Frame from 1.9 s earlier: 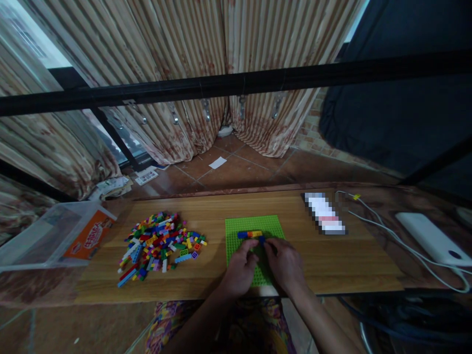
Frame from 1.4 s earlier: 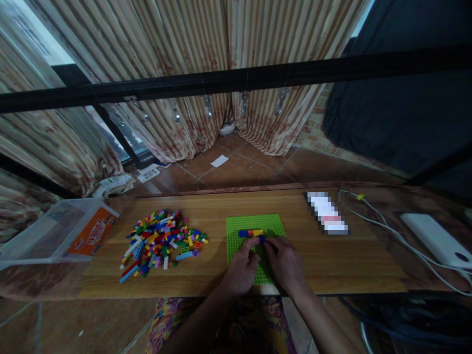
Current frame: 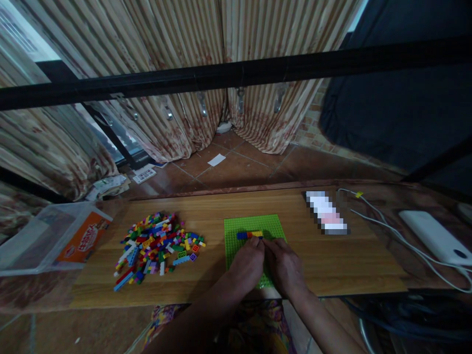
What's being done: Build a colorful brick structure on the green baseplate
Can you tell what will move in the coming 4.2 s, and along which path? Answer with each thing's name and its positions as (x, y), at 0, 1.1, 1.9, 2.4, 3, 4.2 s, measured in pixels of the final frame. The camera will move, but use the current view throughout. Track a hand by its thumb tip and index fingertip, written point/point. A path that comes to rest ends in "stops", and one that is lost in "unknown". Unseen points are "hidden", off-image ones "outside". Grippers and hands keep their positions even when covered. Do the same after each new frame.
left hand: (256, 255)/(265, 247) (221, 250)/(231, 246) (169, 262)/(176, 255) (170, 273)/(176, 257) (167, 272)/(171, 257) (174, 269)/(177, 259)
right hand: (268, 248)/(261, 242) (247, 211)/(242, 207) (237, 222)/(235, 217) (239, 221)/(236, 219) (184, 263)/(177, 259) (194, 252)/(190, 253)

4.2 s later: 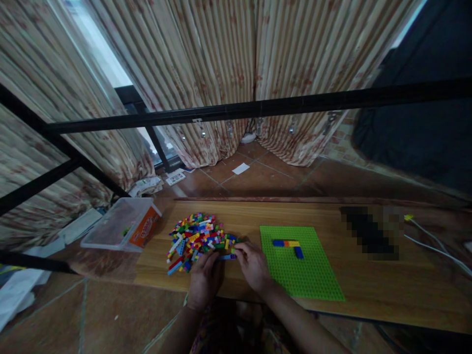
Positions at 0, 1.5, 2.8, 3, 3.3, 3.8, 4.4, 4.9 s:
small purple brick: (233, 257) hidden hidden hidden hidden (298, 256) (300, 258) (301, 260)
left hand: (218, 263)/(220, 255) (289, 270)/(287, 249) (302, 273)/(294, 249) (304, 275)/(293, 250) (304, 275)/(291, 251) (294, 255)/(292, 246) (291, 257)/(291, 252) (264, 252)/(267, 252)
right hand: (236, 250)/(232, 251) (305, 258)/(300, 259) (309, 258)/(303, 253) (309, 258)/(304, 254) (306, 257)/(302, 253) (302, 256)/(301, 252) (303, 259)/(301, 253) (331, 236)/(323, 238)

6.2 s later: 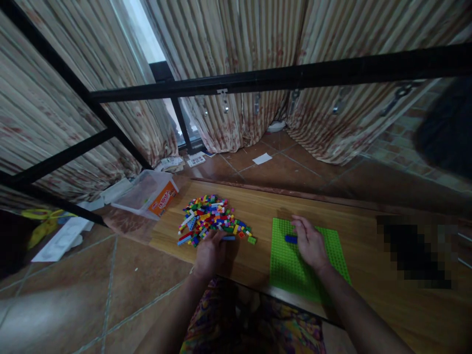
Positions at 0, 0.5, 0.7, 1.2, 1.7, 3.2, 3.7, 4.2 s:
dark green brick: hidden hidden hidden (234, 232) (255, 272) (319, 283) (306, 253) (303, 254)
right hand: (297, 223)/(291, 217) (285, 230)/(279, 227) (237, 234)/(232, 231) (236, 235)/(232, 233) (259, 274)/(253, 267) (323, 288)/(320, 283) (308, 265)/(301, 260) (331, 268)/(326, 260)

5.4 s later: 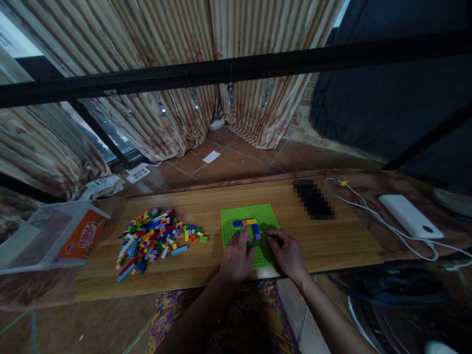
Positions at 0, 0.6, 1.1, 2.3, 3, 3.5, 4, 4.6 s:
left hand: (251, 249)/(251, 226) (255, 247)/(250, 223) (250, 248)/(248, 224) (221, 247)/(218, 228) (205, 247)/(204, 232) (175, 270)/(176, 253) (202, 271)/(206, 255) (218, 239)/(216, 224)
right hand: (269, 237)/(266, 234) (263, 240)/(264, 236) (263, 240)/(264, 236) (243, 213)/(236, 208) (235, 218)/(235, 211) (240, 210)/(237, 208) (253, 233)/(252, 217) (281, 218)/(272, 208)

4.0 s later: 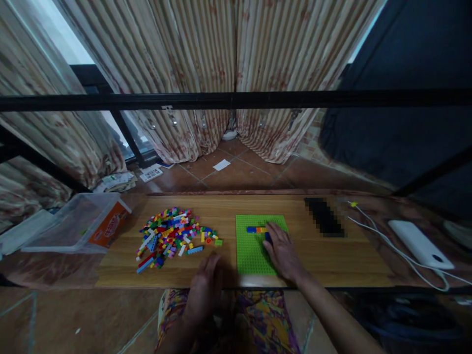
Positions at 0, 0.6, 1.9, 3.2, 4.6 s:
left hand: (217, 271)/(222, 257) (237, 242)/(233, 229) (245, 231)/(242, 219) (214, 252)/(220, 242) (186, 257)/(189, 248)
right hand: (267, 242)/(266, 227) (296, 230)/(286, 219) (282, 228)/(272, 215) (279, 228)/(267, 222) (252, 227)/(253, 219)

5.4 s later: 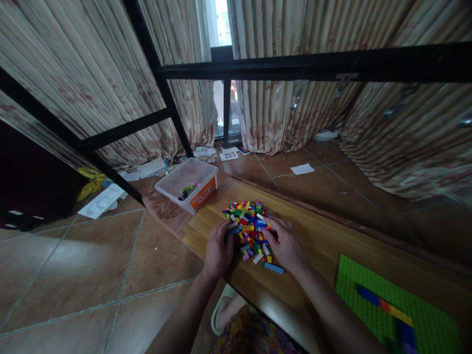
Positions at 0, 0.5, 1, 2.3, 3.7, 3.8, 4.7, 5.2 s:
small blue brick: hidden hidden (252, 220) (299, 281) (245, 264) (246, 264) hidden hidden
left hand: (231, 236)/(232, 223) (229, 234)/(232, 226) (227, 234)/(230, 225) (304, 292)/(307, 288) (246, 273)/(248, 266) (245, 274)/(249, 265) (246, 272)/(255, 256) (252, 268)/(258, 252)
right hand: (265, 230)/(261, 220) (282, 242)/(276, 237) (252, 222)/(247, 216) (307, 292)/(298, 279) (253, 254)/(244, 249) (254, 254)/(245, 250) (260, 258)/(247, 253) (259, 256)/(250, 250)

